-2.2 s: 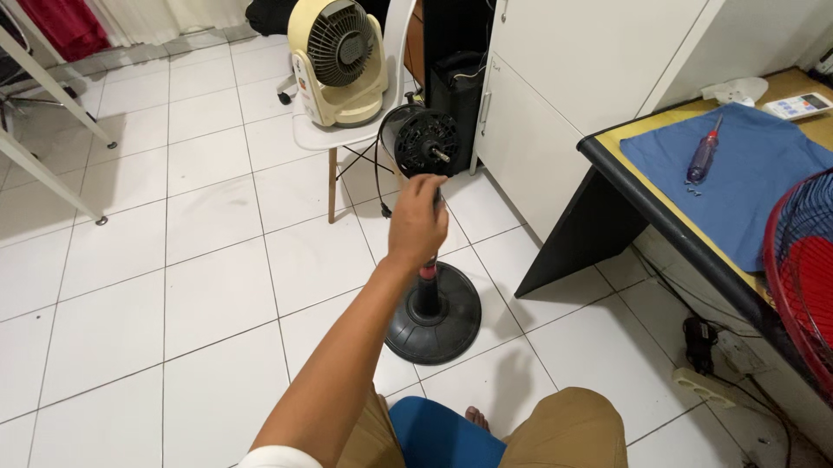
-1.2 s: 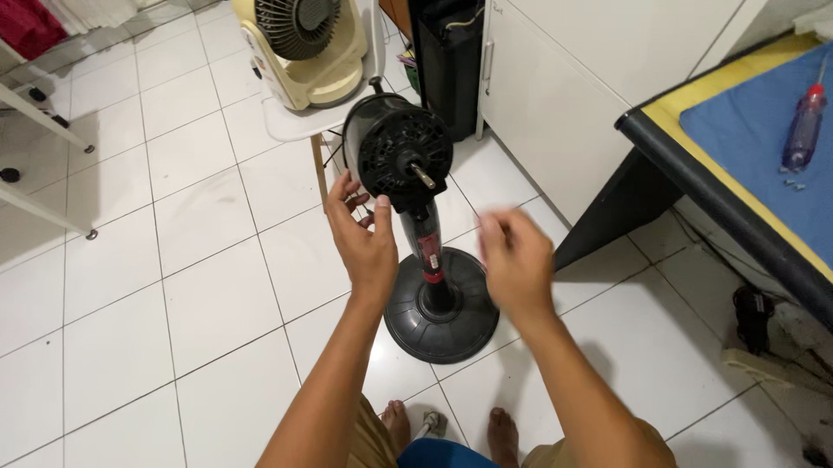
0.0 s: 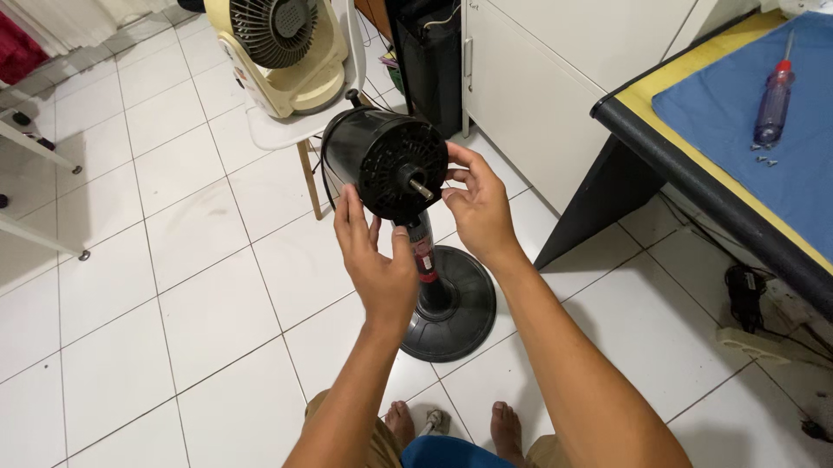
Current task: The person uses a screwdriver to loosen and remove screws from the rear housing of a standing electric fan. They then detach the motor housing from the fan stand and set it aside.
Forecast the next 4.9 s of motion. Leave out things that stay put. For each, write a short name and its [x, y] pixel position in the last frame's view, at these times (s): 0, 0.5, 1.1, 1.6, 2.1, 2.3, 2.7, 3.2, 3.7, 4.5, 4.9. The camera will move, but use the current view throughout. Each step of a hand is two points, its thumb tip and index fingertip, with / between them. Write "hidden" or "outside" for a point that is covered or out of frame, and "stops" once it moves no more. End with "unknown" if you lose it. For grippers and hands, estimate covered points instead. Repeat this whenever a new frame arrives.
black standing fan: [401, 189] [408, 182] [428, 193] [471, 228] [475, 232] [470, 230] [466, 216] [462, 214] [464, 229] [471, 231] [478, 239]
left hand: [397, 227]/[349, 179] [383, 238]/[362, 197] [415, 266]/[417, 224] [445, 300]/[452, 252] [435, 245]/[404, 204] [447, 222]/[418, 174] [432, 195]/[415, 159] [427, 193]/[411, 151] [429, 213]/[417, 173] [428, 217]/[419, 172] [432, 232]/[441, 183]
right hand: [444, 196]/[438, 146] [441, 228]/[451, 179] [410, 241]/[437, 211] [457, 285]/[480, 256] [542, 218]/[532, 204] [524, 205]/[514, 185] [515, 180]/[509, 168] [512, 183]/[506, 166] [515, 198]/[512, 181] [516, 207]/[525, 172] [495, 230]/[536, 171]

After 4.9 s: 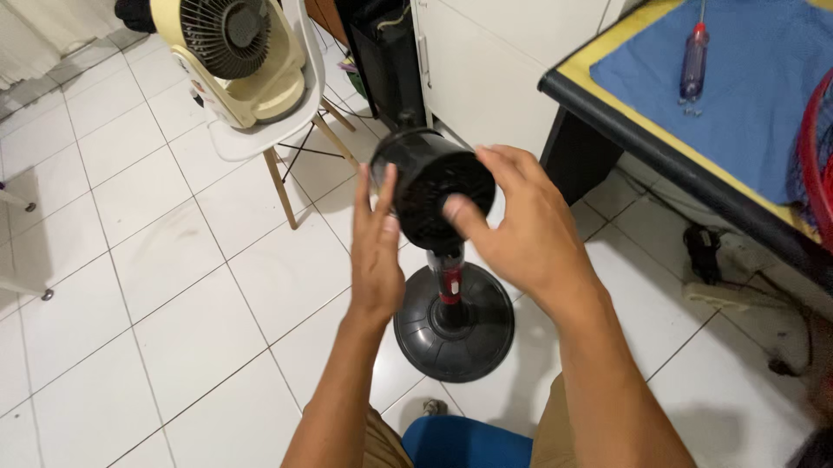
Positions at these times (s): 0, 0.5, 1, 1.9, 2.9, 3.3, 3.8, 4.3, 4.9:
black standing fan: [432, 214] [445, 211] [447, 215] [469, 235] [466, 239] [469, 252] [479, 250] [474, 244] [470, 248]
left hand: [387, 215]/[391, 165] [406, 184]/[390, 151] [447, 225]/[387, 191] [450, 265]/[427, 171] [438, 269]/[424, 173] [440, 286]/[424, 183] [451, 278]/[428, 172] [444, 262]/[427, 174] [439, 267]/[429, 181]
right hand: [448, 203]/[480, 141] [433, 251]/[519, 150] [488, 252]/[524, 139] [527, 270]/[515, 153] [524, 287]/[540, 160] [540, 307]/[559, 176] [545, 304]/[567, 169] [537, 291]/[547, 166] [534, 300]/[554, 175]

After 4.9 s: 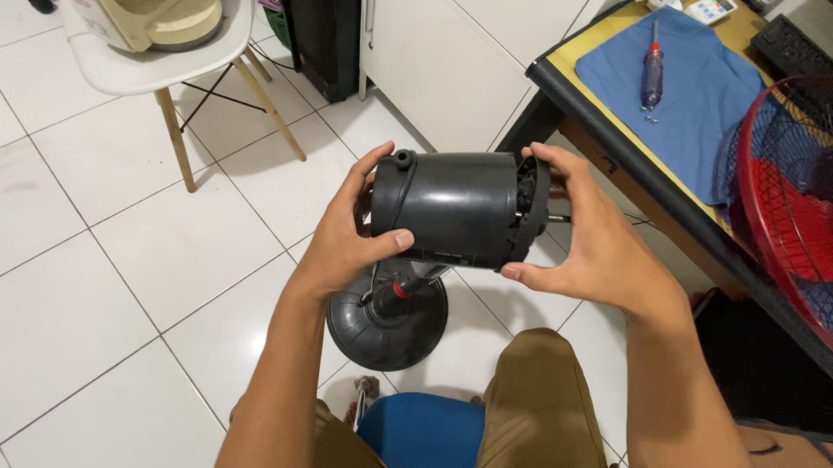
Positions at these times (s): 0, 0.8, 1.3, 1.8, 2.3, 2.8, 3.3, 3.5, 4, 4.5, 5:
black standing fan: [445, 221] [456, 230] [456, 234] [462, 223] [518, 225] [526, 228] [531, 224] [542, 223] [608, 242] [547, 207] [482, 190]
left hand: [411, 241]/[391, 146] [417, 249]/[393, 145] [419, 247]/[395, 142] [400, 200]/[386, 140] [453, 239]/[467, 159] [473, 214]/[475, 133] [475, 292]/[463, 226] [484, 279]/[468, 235] [522, 289]/[510, 256] [479, 266]/[473, 220] [439, 236]/[427, 193]
right hand: [505, 275]/[531, 149] [510, 285]/[527, 150] [512, 287]/[525, 141] [526, 255]/[531, 125] [607, 274]/[598, 154] [614, 281]/[610, 180] [619, 277]/[622, 175] [629, 276]/[627, 181] [693, 290]/[690, 210] [617, 267]/[637, 191] [532, 225]/[579, 140]

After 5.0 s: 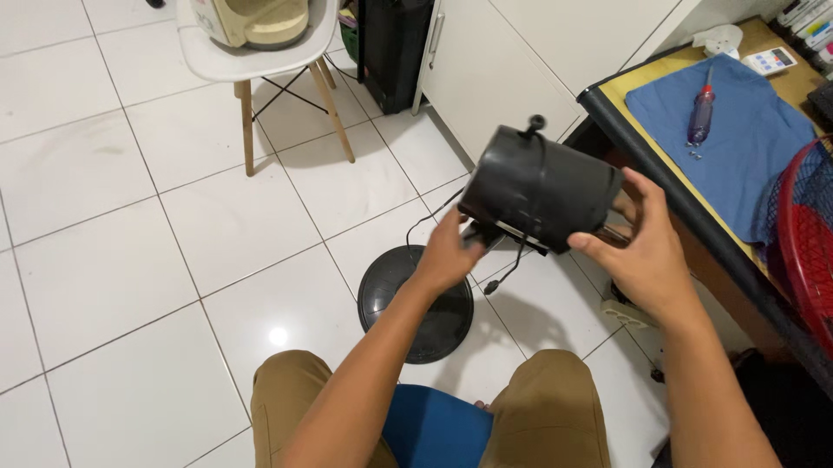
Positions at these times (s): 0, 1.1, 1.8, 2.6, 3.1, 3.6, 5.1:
black standing fan: [527, 205] [454, 174] [413, 186] [419, 187] [403, 179] [287, 187] [67, 299]
left hand: [480, 244]/[474, 204] [444, 190]/[388, 126] [388, 187]/[353, 111] [396, 191]/[354, 109] [380, 167]/[343, 101] [239, 176]/[242, 116] outside
right hand: [572, 240]/[625, 169] [553, 157]/[491, 158] [487, 176]/[451, 179] [471, 149]/[457, 143] [415, 232]/[416, 188] [326, 258]/[342, 228] [197, 348]/[195, 294]

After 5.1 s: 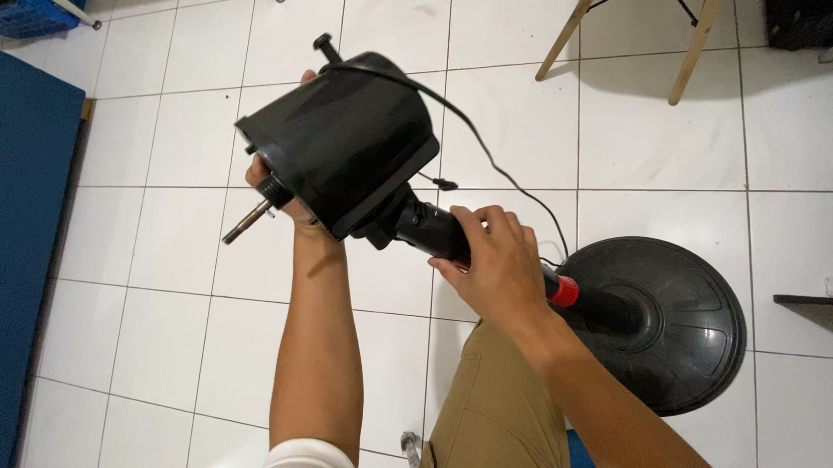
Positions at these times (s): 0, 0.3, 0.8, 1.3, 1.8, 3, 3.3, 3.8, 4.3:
black standing fan: [362, 169] [368, 166] [378, 144] [428, 141] [471, 101] [414, 134] [384, 140] [367, 144] [374, 149]
purple-handled screwdriver with red collar: outside outside outside outside outside outside [648, 261] [556, 237] [562, 249]
left hand: [254, 153]/[305, 85] [258, 151]/[308, 88] [270, 133]/[327, 111] [318, 124]/[390, 55] [376, 84]/[442, 6] [318, 112]/[386, 37] [312, 115]/[378, 46] [302, 128]/[369, 60] [302, 127]/[371, 59]
right hand: [433, 265]/[454, 211] [439, 267]/[462, 211] [449, 248]/[463, 202] [507, 254]/[529, 205] outside outside [687, 268]/[725, 245] [573, 247]/[608, 220] [577, 257]/[614, 233]

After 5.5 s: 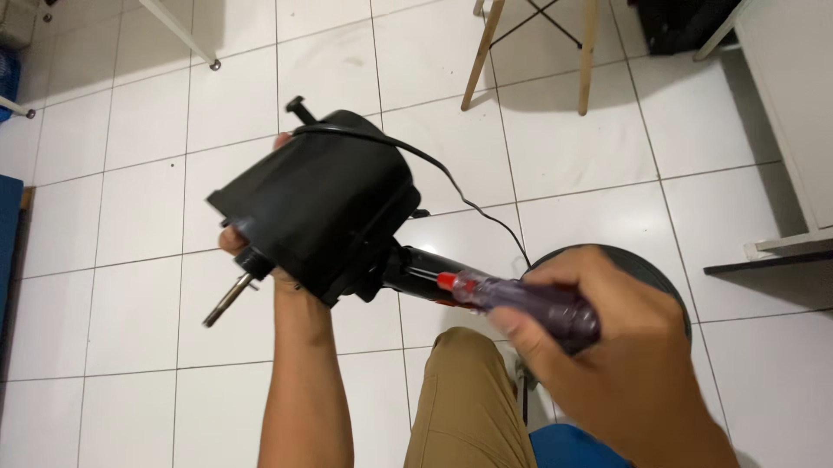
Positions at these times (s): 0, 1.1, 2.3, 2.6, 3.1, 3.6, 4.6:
black standing fan: [338, 221] [380, 209] [349, 217] [353, 216] [352, 220] [394, 202] outside
purple-handled screwdriver with red collar: [508, 298] [555, 283] [503, 314] [521, 300] [520, 289] [583, 266] outside
left hand: [246, 221]/[312, 136] [259, 216]/[326, 122] [236, 215]/[308, 128] [236, 212]/[309, 127] [244, 212]/[321, 127] [274, 198]/[346, 110] outside
right hand: [503, 313]/[533, 292] [567, 292]/[598, 275] [533, 353]/[524, 328] [536, 312]/[555, 291] [552, 299]/[574, 291] [595, 296]/[610, 252] outside

